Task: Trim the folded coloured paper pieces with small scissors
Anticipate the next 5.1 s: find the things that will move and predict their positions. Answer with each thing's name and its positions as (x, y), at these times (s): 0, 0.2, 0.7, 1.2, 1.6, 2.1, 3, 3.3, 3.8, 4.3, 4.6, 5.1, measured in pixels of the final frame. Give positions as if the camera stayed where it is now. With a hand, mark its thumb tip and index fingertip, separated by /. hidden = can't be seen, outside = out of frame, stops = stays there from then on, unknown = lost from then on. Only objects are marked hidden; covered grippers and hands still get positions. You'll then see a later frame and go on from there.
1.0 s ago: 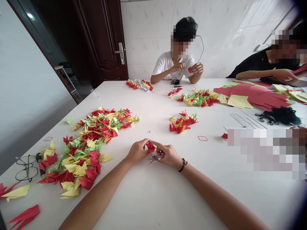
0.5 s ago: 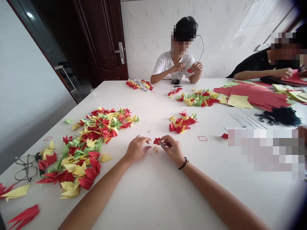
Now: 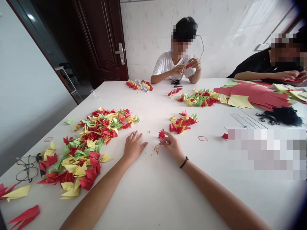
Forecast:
large pile of coloured paper cranes: (89, 146) (89, 146) (89, 146) (89, 146) (91, 147) (92, 145) (95, 145) (100, 144) (101, 142) stops
left hand: (147, 142)/(142, 134) (147, 143)/(143, 135) (132, 132)/(129, 122) (127, 131)/(130, 128) (106, 123)/(95, 119) (119, 129)/(111, 128) (83, 137)/(70, 137) (63, 147)/(47, 152) (75, 143)/(67, 145) (57, 146)/(50, 146) (71, 149)/(69, 149) (59, 137)/(51, 139)
right hand: (161, 140)/(160, 132) (161, 139)/(159, 133) (164, 136)/(161, 129) (164, 136)/(160, 131) (164, 137)/(159, 135) (163, 138)/(159, 137) stops

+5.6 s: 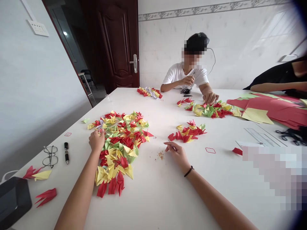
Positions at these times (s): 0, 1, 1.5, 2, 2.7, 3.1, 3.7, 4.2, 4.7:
small metal scissors: (173, 148) (173, 148) (177, 141) (203, 122) (187, 151) (194, 149) (173, 151) (172, 156) (172, 156)
red folded paper crane: hidden (135, 174) (135, 174) (135, 174) (135, 167) (165, 160) (158, 147) (160, 148) (162, 152)
large pile of coloured paper cranes: (118, 144) (119, 140) stops
small pile of red and yellow paper cranes: (189, 132) (189, 132) (190, 132) (201, 126) stops
left hand: (103, 129)/(100, 130) (123, 169)/(109, 154) (144, 174)/(136, 156) (143, 177)/(138, 159) (138, 169)/(136, 156) (170, 161)/(169, 150) (160, 149)/(160, 148) (160, 149)/(162, 148) (161, 152)/(165, 152)
right hand: (168, 145)/(164, 145) (168, 145)/(164, 145) (168, 139)/(163, 137) (191, 121)/(188, 119) (175, 149)/(171, 148) (181, 146)/(176, 145) (173, 153)/(171, 153) (171, 156)/(167, 157) (170, 158)/(169, 156)

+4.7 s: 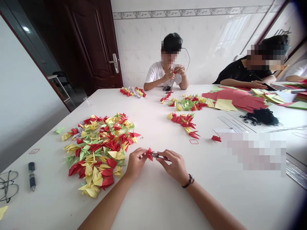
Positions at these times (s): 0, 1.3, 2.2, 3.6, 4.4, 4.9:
small metal scissors: (159, 156) (165, 153) (160, 164) (162, 161) (163, 159) (162, 155)
red folded paper crane: (149, 154) (149, 152) (155, 157) (154, 157) (156, 157) (153, 156)
left hand: (149, 154)/(153, 153) (149, 153)/(152, 152) (155, 157)/(158, 159) (153, 156)/(154, 156) (156, 158)/(157, 156) (153, 156)/(152, 156)
right hand: (158, 158)/(157, 156) (160, 155)/(163, 151) (166, 160)/(156, 160) (163, 161)/(155, 159) (161, 159)/(158, 158) (158, 155)/(157, 155)

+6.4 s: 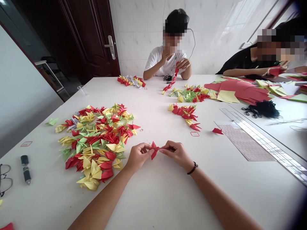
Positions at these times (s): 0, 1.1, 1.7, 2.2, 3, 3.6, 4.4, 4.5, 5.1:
small metal scissors: (164, 148) (163, 149) (167, 141) (163, 153) (166, 150) (165, 146) (158, 149) stops
red folded paper crane: (154, 150) (153, 148) (153, 148) (155, 149) (156, 149) (153, 145) (146, 144) stops
left hand: (155, 150)/(154, 150) (154, 148)/(152, 149) (154, 148)/(152, 148) (155, 152)/(156, 150) (157, 153)/(156, 148) (153, 148)/(153, 141) (149, 144)/(147, 147) (149, 144)/(146, 147) (149, 145)/(144, 148)
right hand: (160, 150)/(166, 154) (159, 149)/(166, 154) (165, 144)/(167, 143) (157, 153)/(156, 151) (159, 150)/(158, 152) (160, 146)/(162, 148) (157, 149)/(157, 152) (157, 149)/(157, 152) (157, 148)/(158, 154)

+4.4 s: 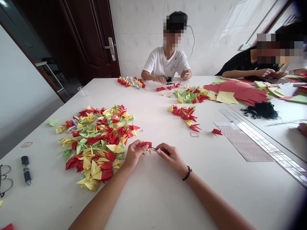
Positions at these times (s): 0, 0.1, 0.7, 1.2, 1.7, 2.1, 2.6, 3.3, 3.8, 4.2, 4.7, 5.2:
left hand: (149, 145)/(147, 148) (149, 145)/(146, 148) (149, 146)/(144, 149) (148, 146)/(144, 149) (150, 148)/(144, 150) (152, 150)/(146, 149) (153, 150)/(145, 150) (151, 151)/(141, 152) (151, 151)/(142, 151) (152, 151)/(148, 140) (150, 146)/(149, 140) (155, 154)/(151, 140)

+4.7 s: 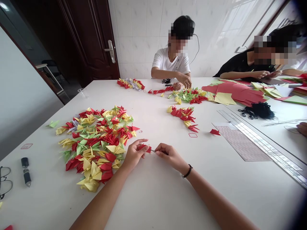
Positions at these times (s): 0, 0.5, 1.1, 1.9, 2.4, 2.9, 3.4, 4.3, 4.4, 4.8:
left hand: (149, 146)/(148, 140) (154, 155)/(150, 141) (154, 153)/(149, 138) (153, 152)/(146, 136) (152, 152)/(146, 135) (153, 152)/(146, 135) (152, 151)/(144, 133) (154, 154)/(148, 137) (154, 153)/(148, 137) (152, 150)/(149, 144)

